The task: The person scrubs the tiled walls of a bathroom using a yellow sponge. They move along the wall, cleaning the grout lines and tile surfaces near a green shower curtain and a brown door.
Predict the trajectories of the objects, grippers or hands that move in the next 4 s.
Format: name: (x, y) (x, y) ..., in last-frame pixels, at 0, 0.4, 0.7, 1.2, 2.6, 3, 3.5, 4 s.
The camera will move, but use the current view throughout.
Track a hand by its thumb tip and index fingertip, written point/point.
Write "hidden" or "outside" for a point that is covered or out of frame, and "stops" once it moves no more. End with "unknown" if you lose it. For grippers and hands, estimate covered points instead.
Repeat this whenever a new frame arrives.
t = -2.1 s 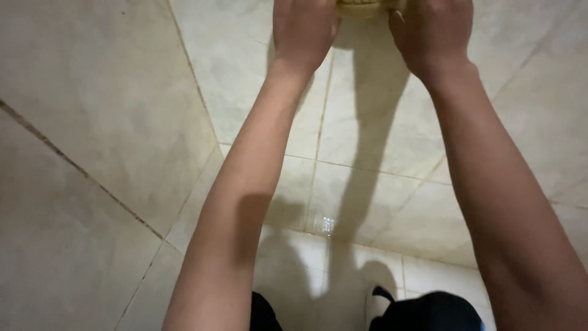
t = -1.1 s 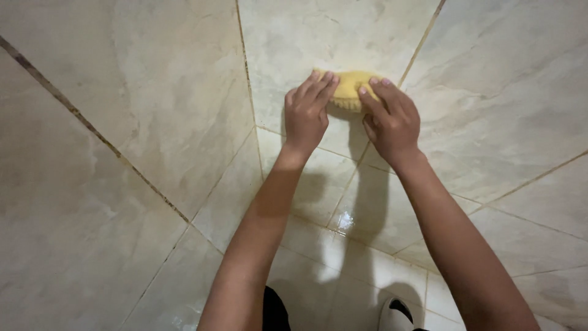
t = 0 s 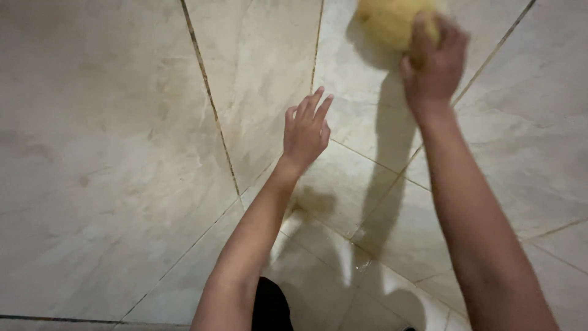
yellow sponge: (397, 20) (346, 122) (354, 82) (374, 34) (370, 136) (459, 60) (457, 65) (449, 116)
left hand: (324, 122)/(331, 95) (328, 129)/(335, 105) (326, 115)/(334, 88) (347, 102)/(351, 68) (356, 160)/(359, 133) (428, 86)/(430, 52) (426, 74)/(438, 54) (419, 120)/(434, 104)
right hand: (414, 58)/(419, 20) (366, 134)/(356, 117) (380, 92)/(373, 73) (408, 50)/(400, 32) (394, 154)/(384, 136) (484, 73)/(477, 51) (484, 78)/(474, 57) (465, 133)/(461, 116)

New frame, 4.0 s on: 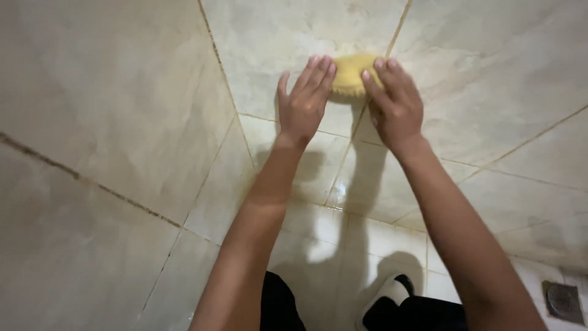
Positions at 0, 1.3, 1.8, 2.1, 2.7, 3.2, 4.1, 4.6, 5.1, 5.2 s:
yellow sponge: (353, 74) (239, 198) (178, 326) outside outside outside outside hidden hidden hidden
left hand: (325, 85)/(333, 64) (245, 219)/(215, 194) outside outside outside outside outside unknown
right hand: (374, 90)/(364, 73) (257, 201)/(230, 183) outside/(158, 325) outside outside outside unknown

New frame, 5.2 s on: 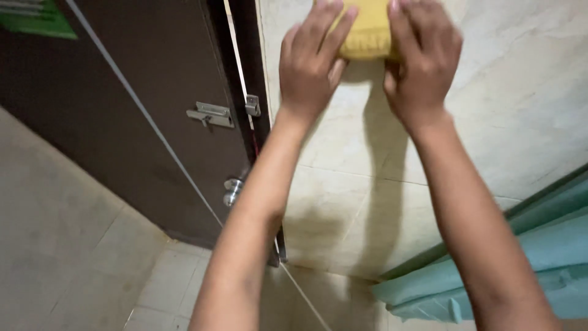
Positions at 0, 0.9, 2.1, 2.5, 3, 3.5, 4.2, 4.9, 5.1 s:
yellow sponge: (367, 28) (390, 68) (408, 124) (394, 162) (469, 76) (474, 111) (434, 173) (555, 80) (521, 118)
left hand: (341, 56)/(354, 14) (368, 93)/(378, 63) (387, 140)/(396, 122) (374, 174)/(382, 157) (434, 95)/(461, 59) (442, 117)/(463, 103) (415, 184)/(428, 169) (500, 99)/(548, 66) (474, 130)/(514, 109)
right hand: (401, 61)/(393, 14) (415, 87)/(411, 65) (426, 136)/(421, 122) (414, 172)/(404, 158) (490, 98)/(495, 68) (488, 132)/(491, 105) (446, 192)/(454, 170) (557, 115)/(586, 72) (518, 143)/(538, 112)

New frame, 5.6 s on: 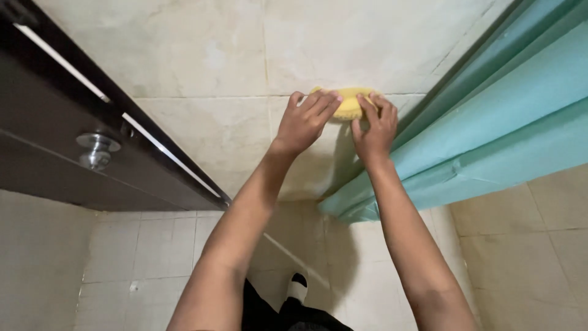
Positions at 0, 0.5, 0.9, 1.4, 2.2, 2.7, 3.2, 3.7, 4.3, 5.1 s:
yellow sponge: (347, 103) (337, 29) (310, 43) (294, 74) (263, 25) (264, 114) outside outside (388, 23) (351, 69)
left hand: (320, 111)/(339, 96) (296, 44)/(316, 12) (282, 53)/(293, 35) (271, 79)/(280, 66) (247, 56)/(241, 18) (249, 127)/(247, 104) (316, 3)/outside (363, 18)/outside (365, 46)/(374, 10) (331, 93)/(338, 64)
right hand: (359, 117)/(362, 93) (357, 59)/(356, 18) (328, 63)/(322, 41) (310, 92)/(304, 73) (288, 49)/(270, 14) (283, 121)/(269, 102) (388, 3)/outside (376, 25)/outside (378, 54)/(417, 11) (345, 96)/(369, 61)

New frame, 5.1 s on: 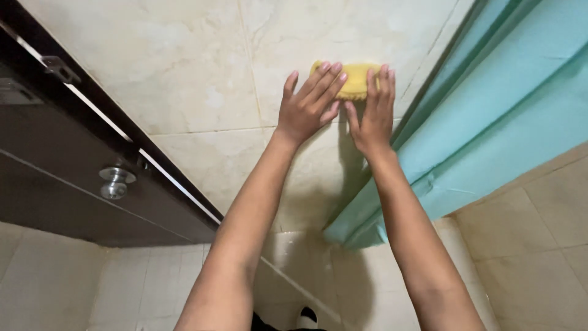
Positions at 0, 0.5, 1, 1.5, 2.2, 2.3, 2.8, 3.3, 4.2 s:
yellow sponge: (355, 80) (348, 17) (332, 59) (323, 102) (325, 105) (333, 72) (341, 70) (333, 75) (271, 63)
left hand: (336, 102)/(344, 76) (327, 44)/(337, 9) (307, 70)/(321, 52) (298, 105)/(311, 94) (297, 119)/(315, 98) (302, 95)/(325, 67) (310, 85)/(335, 63) (305, 89)/(327, 68) (251, 84)/(263, 55)
right hand: (348, 104)/(371, 73) (362, 47)/(370, 3) (351, 81)/(348, 50) (342, 121)/(338, 94) (335, 123)/(338, 96) (347, 99)/(351, 62) (356, 95)/(353, 61) (347, 101)/(343, 67) (294, 86)/(278, 50)

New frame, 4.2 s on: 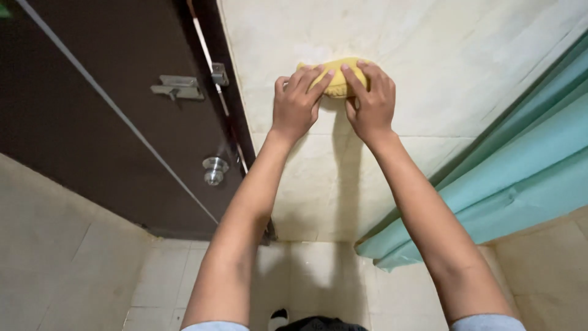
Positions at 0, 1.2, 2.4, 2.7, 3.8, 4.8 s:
yellow sponge: (336, 77) (325, 77) (340, 97) (335, 106) (358, 170) (376, 60)
left hand: (318, 95)/(332, 71) (301, 85)/(319, 66) (318, 110)/(333, 89) (316, 118)/(330, 97) (341, 176)/(352, 166) (347, 75)/(368, 48)
right hand: (352, 97)/(344, 66) (339, 96)/(331, 67) (354, 114)/(346, 91) (352, 124)/(344, 98) (374, 182)/(365, 165) (398, 86)/(390, 53)

